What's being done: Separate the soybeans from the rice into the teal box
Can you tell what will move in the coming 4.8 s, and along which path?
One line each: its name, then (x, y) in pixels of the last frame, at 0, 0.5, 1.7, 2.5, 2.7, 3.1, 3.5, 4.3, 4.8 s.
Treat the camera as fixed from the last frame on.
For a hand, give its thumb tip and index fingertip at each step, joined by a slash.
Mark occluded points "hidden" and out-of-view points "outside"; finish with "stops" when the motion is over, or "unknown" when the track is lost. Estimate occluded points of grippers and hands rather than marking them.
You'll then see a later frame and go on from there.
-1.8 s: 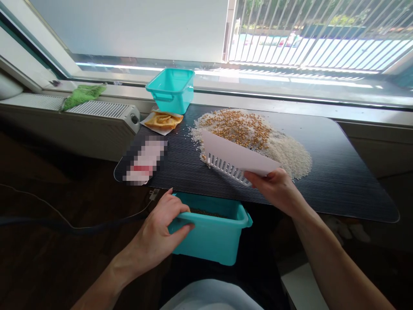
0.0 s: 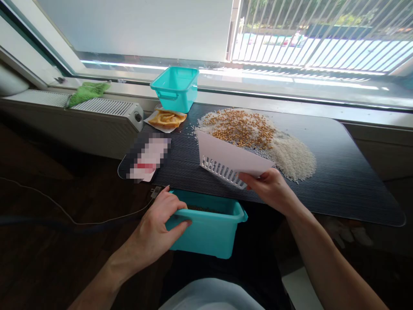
teal plastic box: (203, 225) (203, 225) (204, 226) (205, 226) (204, 226) (199, 223) (194, 221) (183, 217) (195, 221)
white slotted plastic scraper: (231, 158) (230, 153) (228, 168) (232, 151) (230, 147) (222, 148) (220, 152) (207, 175) (221, 169)
left hand: (185, 216)/(187, 214) (185, 217)/(187, 214) (188, 217)/(189, 214) (187, 217)/(189, 216) (187, 216)/(189, 215) (182, 215)/(184, 214) (178, 215)/(179, 213) (168, 213)/(168, 209) (178, 216)/(178, 214)
right hand: (240, 175)/(239, 181) (241, 167)/(240, 172) (240, 185)/(233, 183) (241, 167)/(243, 176) (239, 164)/(240, 173) (233, 164)/(235, 171) (232, 165)/(230, 169) (219, 182)/(212, 177) (234, 183)/(230, 183)

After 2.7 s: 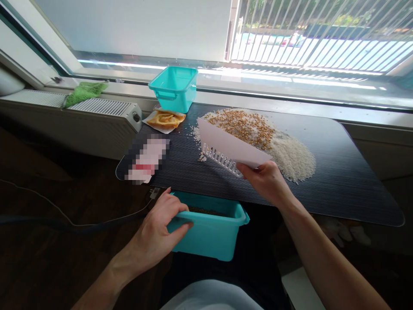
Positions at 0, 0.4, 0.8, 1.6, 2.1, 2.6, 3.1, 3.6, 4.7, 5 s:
teal plastic box: (204, 227) (199, 225) (193, 223) (182, 218) (194, 223) (216, 235) (211, 229) (212, 231) (204, 228) (198, 225)
white slotted plastic scraper: (230, 148) (221, 149) (220, 153) (206, 176) (220, 170) (230, 144) (230, 155) (238, 165) (226, 146) (220, 149)
left hand: (186, 218)/(188, 217) (181, 217)/(183, 216) (178, 217)/(179, 215) (167, 215)/(166, 211) (177, 218)/(177, 216) (192, 224)/(195, 224) (190, 219)/(192, 219) (191, 220)/(193, 216) (185, 218)/(188, 217) (180, 217)/(182, 215)
right hand: (238, 165)/(240, 174) (232, 164)/(234, 172) (231, 166)/(230, 170) (218, 184)/(211, 178) (233, 184)/(229, 184) (244, 156)/(243, 159) (245, 159)/(242, 161) (255, 173)/(253, 174) (242, 157)/(240, 158) (236, 158)/(232, 158)

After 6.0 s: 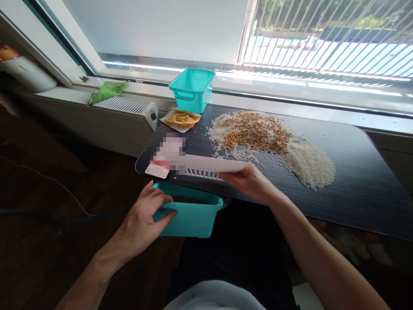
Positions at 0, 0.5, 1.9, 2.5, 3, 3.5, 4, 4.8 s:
teal plastic box: (185, 210) (177, 207) (227, 240) (279, 268) (284, 270) (275, 263) (273, 257) (265, 251)
white slotted plastic scraper: (208, 166) (202, 167) (293, 164) (316, 162) (316, 163) (296, 158) (308, 170) (288, 176)
left hand: (173, 208)/(172, 205) (167, 206)/(164, 201) (209, 230)/(210, 228) (248, 240)/(254, 243) (252, 248)/(260, 251) (244, 243)/(252, 247) (245, 237)/(251, 240) (240, 232)/(245, 233)
right hand: (220, 174)/(214, 173) (213, 175)/(208, 175) (290, 180)/(281, 187) (312, 176)/(303, 183) (318, 180)/(311, 187) (307, 175)/(301, 176) (323, 188)/(311, 184) (309, 189)/(300, 188)

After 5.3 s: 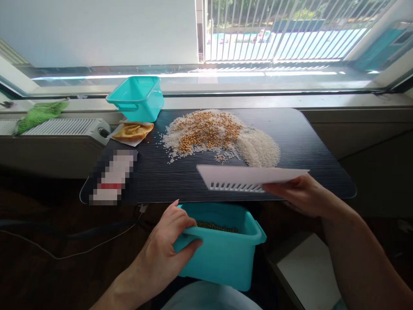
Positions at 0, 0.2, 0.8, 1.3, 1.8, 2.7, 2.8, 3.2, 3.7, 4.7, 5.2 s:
teal plastic box: (217, 245) (218, 245) (217, 245) (216, 244) (213, 243) (214, 243) (212, 242) (195, 237) (205, 241) (212, 242) (213, 244)
white slotted plastic scraper: (245, 178) (258, 149) (246, 155) (220, 171) (249, 159) (240, 165) (230, 167) (202, 190) (257, 159) (238, 180) (235, 156)
left hand: (194, 233)/(196, 231) (194, 234)/(197, 235) (194, 233)/(196, 234) (192, 232)/(194, 232) (190, 232)/(193, 232) (191, 230)/(193, 230) (189, 229)/(191, 227) (173, 228)/(174, 222) (184, 230)/(185, 228) (191, 229)/(193, 226) (190, 233)/(193, 233)
right hand: (262, 186)/(259, 185) (265, 165)/(265, 167) (256, 167)/(253, 165) (237, 180)/(229, 176) (257, 173)/(260, 179) (252, 178)/(249, 180) (245, 180)/(241, 182) (220, 196)/(213, 196) (260, 175)/(262, 184) (251, 193)/(247, 189) (239, 173)/(239, 178)

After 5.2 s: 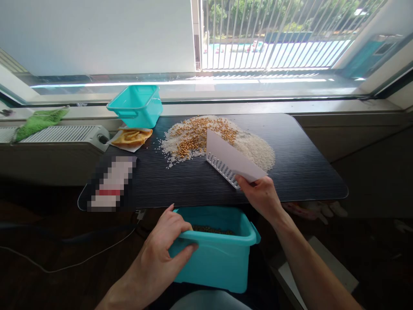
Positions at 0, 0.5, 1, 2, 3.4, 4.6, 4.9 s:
teal plastic box: (212, 247) (213, 248) (213, 247) (207, 244) (189, 241) (203, 247) (200, 249)
white slotted plastic scraper: (232, 160) (244, 150) (232, 153) (228, 195) (199, 171) (244, 158) (230, 157)
left hand: (189, 237)/(192, 237) (191, 238)/(195, 238) (190, 235)/(193, 235) (186, 232)/(186, 228) (168, 232)/(169, 227) (182, 237)/(184, 237) (175, 241)/(177, 239)
right hand: (236, 176)/(236, 182) (249, 164)/(252, 176) (241, 168)/(241, 172) (243, 196)/(242, 196) (213, 179)/(208, 177) (246, 175)/(250, 186) (234, 175)/(238, 185)

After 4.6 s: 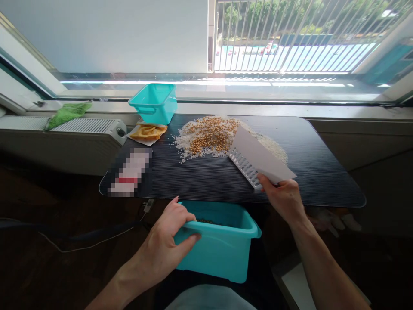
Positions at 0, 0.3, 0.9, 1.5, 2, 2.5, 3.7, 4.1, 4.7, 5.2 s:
teal plastic box: (214, 240) (211, 241) (198, 237) (199, 236) (198, 233) (180, 228) (188, 231) (209, 241) (221, 245) (221, 245)
white slotted plastic scraper: (257, 158) (244, 157) (218, 145) (220, 153) (213, 158) (197, 185) (209, 187) (264, 153) (252, 145) (249, 152)
left hand: (193, 229)/(196, 229) (187, 231)/(190, 230) (176, 230)/(179, 231) (178, 227)/(181, 227) (178, 223)/(180, 222) (162, 221)/(163, 216) (170, 222)/(172, 217) (187, 230)/(190, 229) (199, 230)/(201, 231) (200, 230)/(202, 229)
right hand: (259, 175)/(261, 187) (246, 175)/(250, 185) (229, 156)/(229, 157) (230, 161)/(230, 161) (226, 167)/(225, 166) (212, 186)/(212, 186) (223, 192)/(220, 190) (267, 166)/(268, 169) (262, 158)/(259, 159) (261, 165)/(258, 164)

